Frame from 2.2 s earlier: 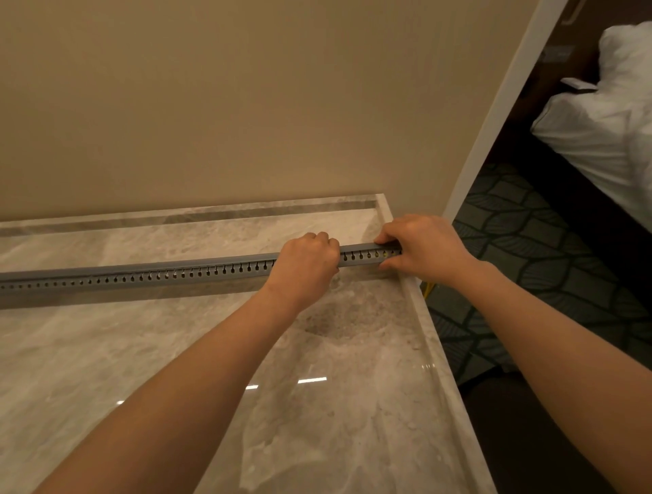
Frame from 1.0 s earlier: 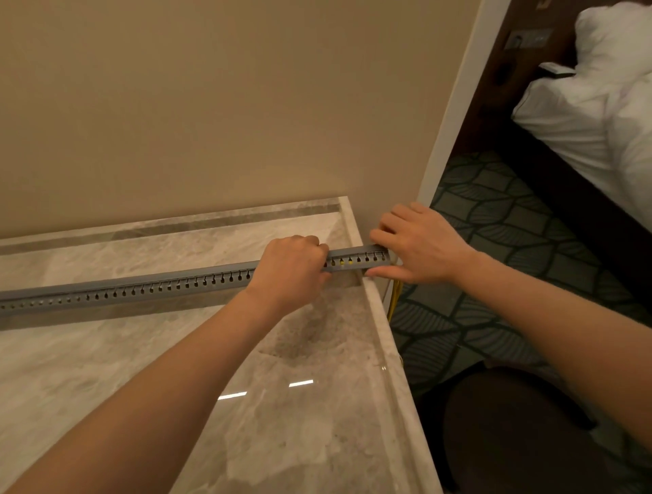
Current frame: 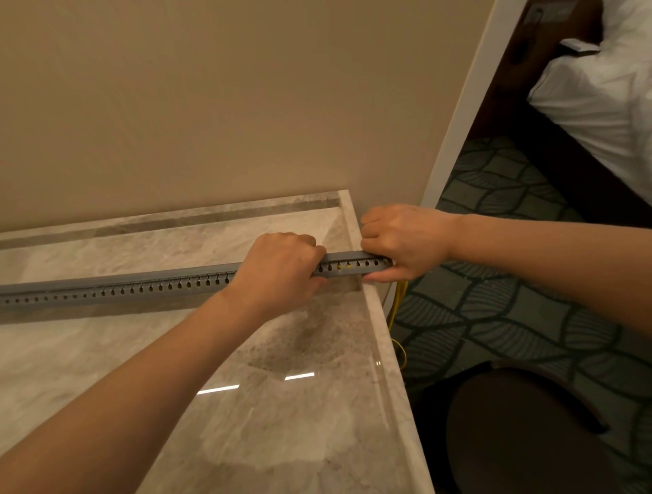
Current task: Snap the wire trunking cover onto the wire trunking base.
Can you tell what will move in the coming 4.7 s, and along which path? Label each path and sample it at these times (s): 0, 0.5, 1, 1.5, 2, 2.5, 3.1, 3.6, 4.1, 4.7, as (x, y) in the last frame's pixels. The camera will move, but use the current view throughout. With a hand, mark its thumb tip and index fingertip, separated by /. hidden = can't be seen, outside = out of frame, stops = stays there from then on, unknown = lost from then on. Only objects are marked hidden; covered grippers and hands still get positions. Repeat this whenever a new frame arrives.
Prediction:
grey slotted wire trunking with cover: (194, 279) (192, 275) (190, 280) (186, 274) (162, 270) (144, 273) (123, 267) (141, 246) (131, 251) (94, 240)
left hand: (332, 267)/(318, 256) (327, 263)/(316, 257) (319, 263)/(314, 259) (328, 272)/(313, 257) (304, 265)/(299, 260) (291, 270)/(288, 264) (158, 261)/(197, 235) (156, 236)/(187, 195) (185, 240)/(187, 211) (142, 243)/(145, 220)
right hand: (357, 273)/(374, 252) (357, 272)/(381, 256) (377, 253)/(391, 256) (364, 268)/(372, 248) (331, 261)/(328, 254) (309, 269)/(305, 255) (269, 244)/(261, 230) (247, 211)/(263, 188) (264, 219)/(269, 191) (222, 214)/(224, 194)

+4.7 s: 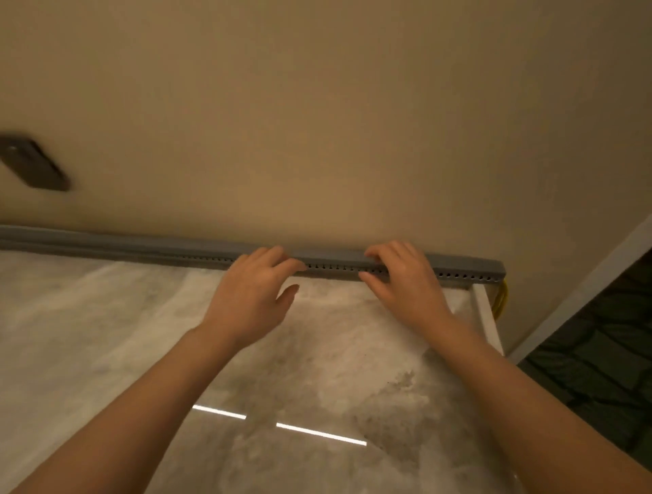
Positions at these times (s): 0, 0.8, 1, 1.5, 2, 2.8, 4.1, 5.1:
grey slotted wire trunking with cover: (219, 255) (225, 232) (225, 232) (225, 232) (207, 262) (217, 269) (233, 261) (241, 254)
yellow cable: (500, 299) (500, 299) (500, 299) (500, 299) (500, 299) outside stops
left hand: (296, 286)/(303, 267) outside outside outside outside outside outside (7, 245)/outside
right hand: (362, 273)/(368, 256) outside outside outside outside outside (28, 234)/(31, 219) (11, 209)/(6, 216)

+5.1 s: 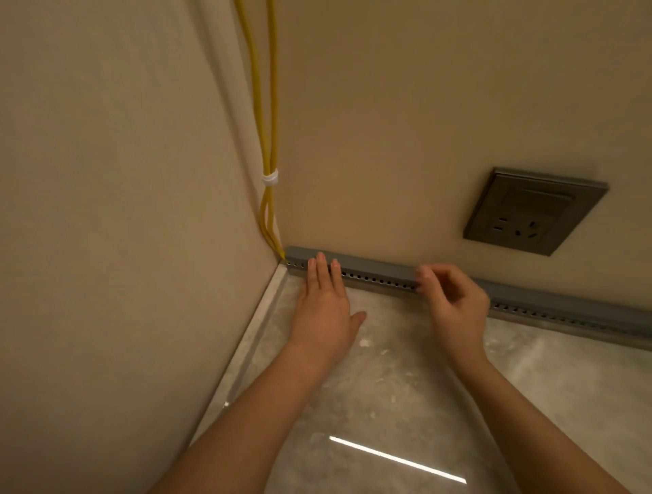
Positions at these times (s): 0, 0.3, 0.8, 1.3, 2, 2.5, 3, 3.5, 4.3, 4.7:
grey slotted wire trunking with cover: (499, 297) (504, 298) (525, 301) (523, 301) (559, 306) (584, 310) (572, 307) (578, 308) (591, 311) (620, 317)
left hand: (365, 304)/(330, 254) (366, 300)/(331, 254) (402, 263)/(424, 299) (402, 266)/(423, 288) (414, 265)/(441, 301) (471, 278)/(504, 310) (478, 294)/(494, 298) (470, 287)/(496, 306) (551, 289)/(588, 323) (555, 290)/(584, 310)
right hand: (422, 267)/(415, 276) (452, 276)/(427, 307) (447, 275)/(434, 301) (512, 288)/(487, 310) (513, 292)/(503, 304) (512, 292)/(508, 310) (592, 302)/(564, 325) (578, 304)/(585, 316) (586, 306)/(589, 321) outside

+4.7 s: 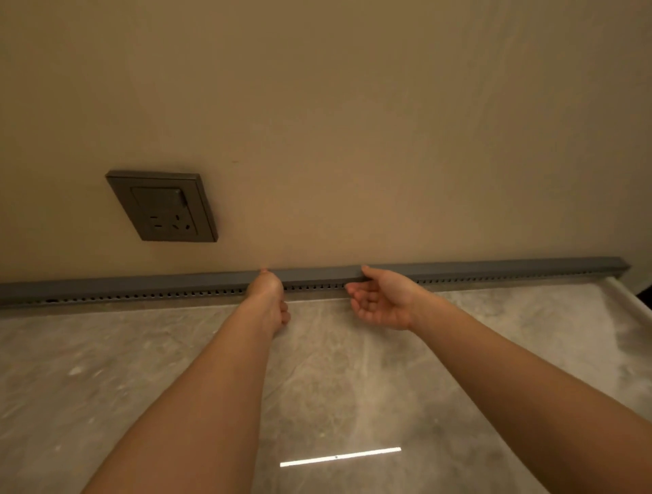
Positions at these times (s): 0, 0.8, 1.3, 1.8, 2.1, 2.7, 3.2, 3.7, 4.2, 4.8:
grey slotted wire trunking with cover: (316, 278) (337, 277) (341, 278) (345, 278) (338, 279) (367, 276) (378, 276) (367, 277) (404, 274) (421, 273)
left hand: (268, 268)/(286, 280) (317, 267)/(338, 293) (364, 272)/(393, 286) (361, 275)/(375, 284) (357, 269)/(362, 287) (411, 264)/(436, 284) (419, 262)/(428, 273) (415, 263)/(420, 282) (469, 262)/(491, 280) (480, 261)/(481, 276)
right hand: (357, 269)/(348, 287) (380, 274)/(377, 282) (380, 271)/(378, 282) (438, 265)/(438, 279) (435, 270)/(437, 277) (431, 269)/(432, 277) (494, 262)/(484, 285) (501, 261)/(502, 271) (498, 262)/(504, 272) (512, 261)/(502, 277)

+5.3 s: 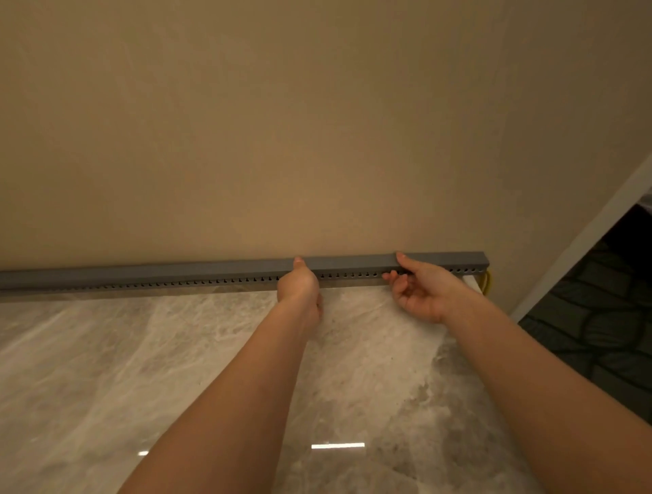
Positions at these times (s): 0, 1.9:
grey slotted wire trunking with cover: (234, 272) (256, 272)
left hand: (301, 257)/(313, 273) (365, 257)/(375, 287)
right hand: (391, 254)/(385, 271) (483, 249)/(478, 266)

